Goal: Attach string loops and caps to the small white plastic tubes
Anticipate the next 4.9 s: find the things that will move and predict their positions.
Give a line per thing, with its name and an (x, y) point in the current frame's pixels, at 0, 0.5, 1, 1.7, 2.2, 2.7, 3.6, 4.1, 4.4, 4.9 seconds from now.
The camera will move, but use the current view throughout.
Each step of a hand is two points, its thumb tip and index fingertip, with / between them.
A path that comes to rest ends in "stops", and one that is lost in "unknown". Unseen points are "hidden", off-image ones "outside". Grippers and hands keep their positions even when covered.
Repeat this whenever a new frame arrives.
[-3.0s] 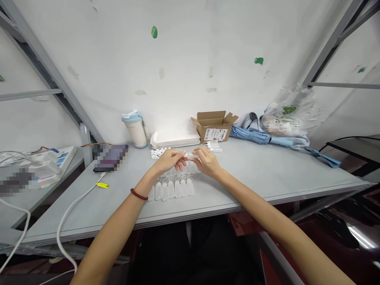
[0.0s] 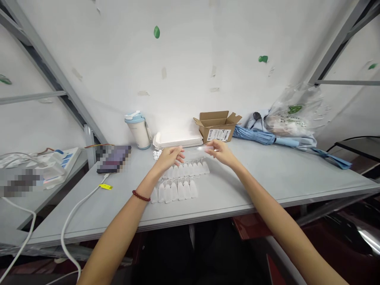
small white plastic tube: (204, 148) (219, 152) stops
small white cap: hidden hidden hidden hidden (161, 142) (169, 146) (170, 148) (171, 148) (173, 148) (177, 149)
left hand: (184, 148)/(185, 154) (165, 150)/(167, 153) (164, 155)/(165, 153) (166, 159)/(165, 163) (166, 142)/(164, 143) (171, 145)/(169, 146) (172, 148)/(170, 148) (173, 148)/(171, 149) (175, 148)/(173, 150) (178, 149)/(176, 151)
right hand: (206, 151)/(209, 149) (221, 154)/(221, 152) (219, 154)/(218, 150) (225, 155)/(224, 159) (230, 152)/(226, 153) (223, 156)/(225, 152) (216, 156)/(221, 149) (215, 156)/(222, 147) (213, 154)/(217, 146) (207, 165)/(214, 168)

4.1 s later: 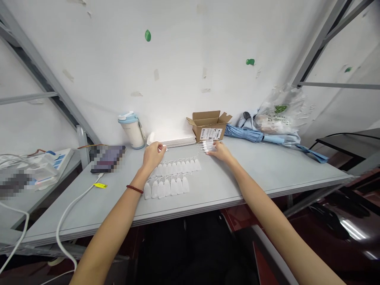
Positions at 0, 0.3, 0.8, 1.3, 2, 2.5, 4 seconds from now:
small white plastic tube: (198, 165) (198, 165) (199, 164) (198, 161) (201, 152) (186, 153) (187, 154)
small white cap: (164, 146) (166, 147) (170, 147) (173, 149) (176, 147) (178, 151) (183, 153)
left hand: (166, 146)/(164, 148) (167, 147)/(166, 148) (171, 147)/(169, 149) (175, 149)/(173, 151) (178, 147)/(177, 148) (181, 151)/(181, 151) (185, 154)/(184, 160)
right hand: (207, 153)/(213, 145) (205, 152)/(209, 143) (199, 162)/(205, 165) (197, 164)/(202, 162) (199, 155)/(199, 151) (186, 156)/(185, 151) (188, 147)/(193, 155)

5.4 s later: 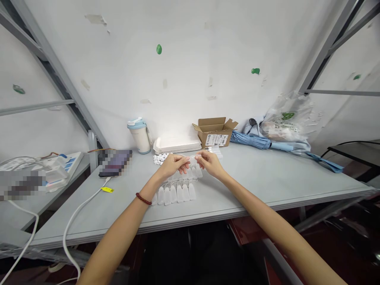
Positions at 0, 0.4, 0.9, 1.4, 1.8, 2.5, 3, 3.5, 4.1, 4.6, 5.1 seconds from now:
small white plastic tube: (193, 160) (193, 160) (192, 160) (193, 160) (194, 161) (201, 150) stops
small white plastic tube: (198, 172) (198, 172) (198, 172) (198, 172) (198, 172) (198, 172) (198, 172) (198, 171) (199, 172) (200, 163) (198, 157)
small white cap: (189, 160) (189, 159) (188, 160) (190, 160) (190, 161) (197, 151) stops
left hand: (192, 158)/(190, 167) (192, 158)/(191, 163) (192, 161)/(187, 167) (193, 161)/(190, 166) (195, 161)/(189, 169) (165, 156)/(168, 157) (170, 158)/(174, 156) (173, 160)/(174, 161) (174, 159)/(180, 157) (177, 159)/(184, 158) (176, 162)/(183, 164)
right hand: (196, 156)/(196, 158) (197, 155)/(197, 159) (195, 156)/(199, 163) (196, 155)/(202, 162) (195, 155)/(201, 163) (204, 150)/(202, 147) (210, 150)/(205, 149) (200, 169)/(204, 171) (201, 170)/(208, 174) (201, 164)/(208, 168) (198, 159)/(202, 161)

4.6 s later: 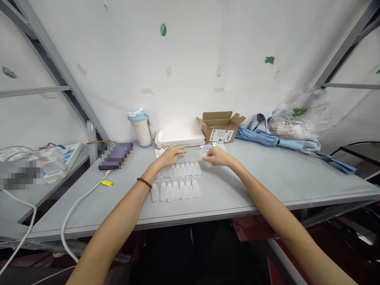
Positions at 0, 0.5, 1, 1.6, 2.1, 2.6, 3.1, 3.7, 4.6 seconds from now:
small white plastic tube: (205, 159) (203, 153) (198, 153) (194, 155) (191, 155) (192, 157) (191, 157) (195, 152) (194, 155)
left hand: (180, 154)/(187, 153) (178, 157)/(185, 159) (194, 155)/(193, 153) (193, 152)/(191, 153) (192, 150)/(186, 154) (193, 150)/(188, 154) (191, 150)/(184, 157) (189, 146)/(186, 151) (193, 149)/(188, 162)
right hand: (205, 160)/(212, 164) (202, 155)/(205, 158) (196, 155)/(201, 155) (191, 158)/(194, 155) (191, 158)/(190, 155) (190, 159)/(192, 157) (189, 159)/(191, 157) (194, 154)/(196, 153) (193, 157)/(194, 155)

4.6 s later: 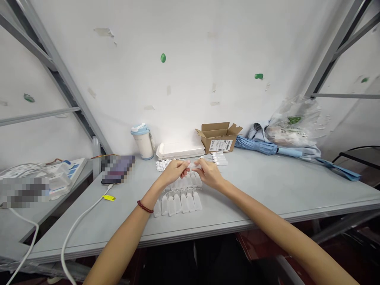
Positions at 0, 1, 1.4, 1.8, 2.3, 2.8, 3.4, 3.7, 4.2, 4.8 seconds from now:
small white plastic tube: (194, 166) (196, 163) (200, 158) (214, 149) (206, 158) stops
small white plastic tube: (198, 180) (198, 180) (198, 180) (198, 180) (198, 180) (198, 180) (199, 180) (200, 179) (199, 166) (194, 167)
small white cap: (190, 165) (193, 163) (195, 160) (209, 148) (201, 158) stops
small white cap: hidden hidden hidden hidden hidden hidden hidden hidden (183, 167) (188, 161)
left hand: (192, 161)/(188, 174) (193, 162)/(190, 171) (192, 163)/(193, 165) (188, 163)/(188, 164) (185, 163)/(186, 164) (165, 163)/(169, 162) (164, 171)/(166, 173) (166, 170)/(166, 174) (186, 167)/(183, 169) (190, 160)/(189, 161)
right hand: (193, 168)/(194, 166) (196, 162)/(198, 164) (201, 156)/(202, 158) (213, 150)/(217, 150) (210, 160)/(206, 158) (210, 158)/(206, 161) (198, 178)/(209, 182) (200, 177)/(208, 182) (198, 169)/(205, 174) (192, 170)/(198, 173)

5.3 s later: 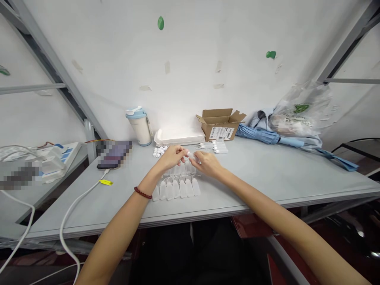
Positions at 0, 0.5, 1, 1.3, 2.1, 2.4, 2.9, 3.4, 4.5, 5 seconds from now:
right hand: (191, 159)/(195, 160) (193, 156)/(194, 155) (193, 156)/(193, 158) (193, 153)/(197, 162) (194, 151)/(198, 161) (194, 150)/(197, 160) stops

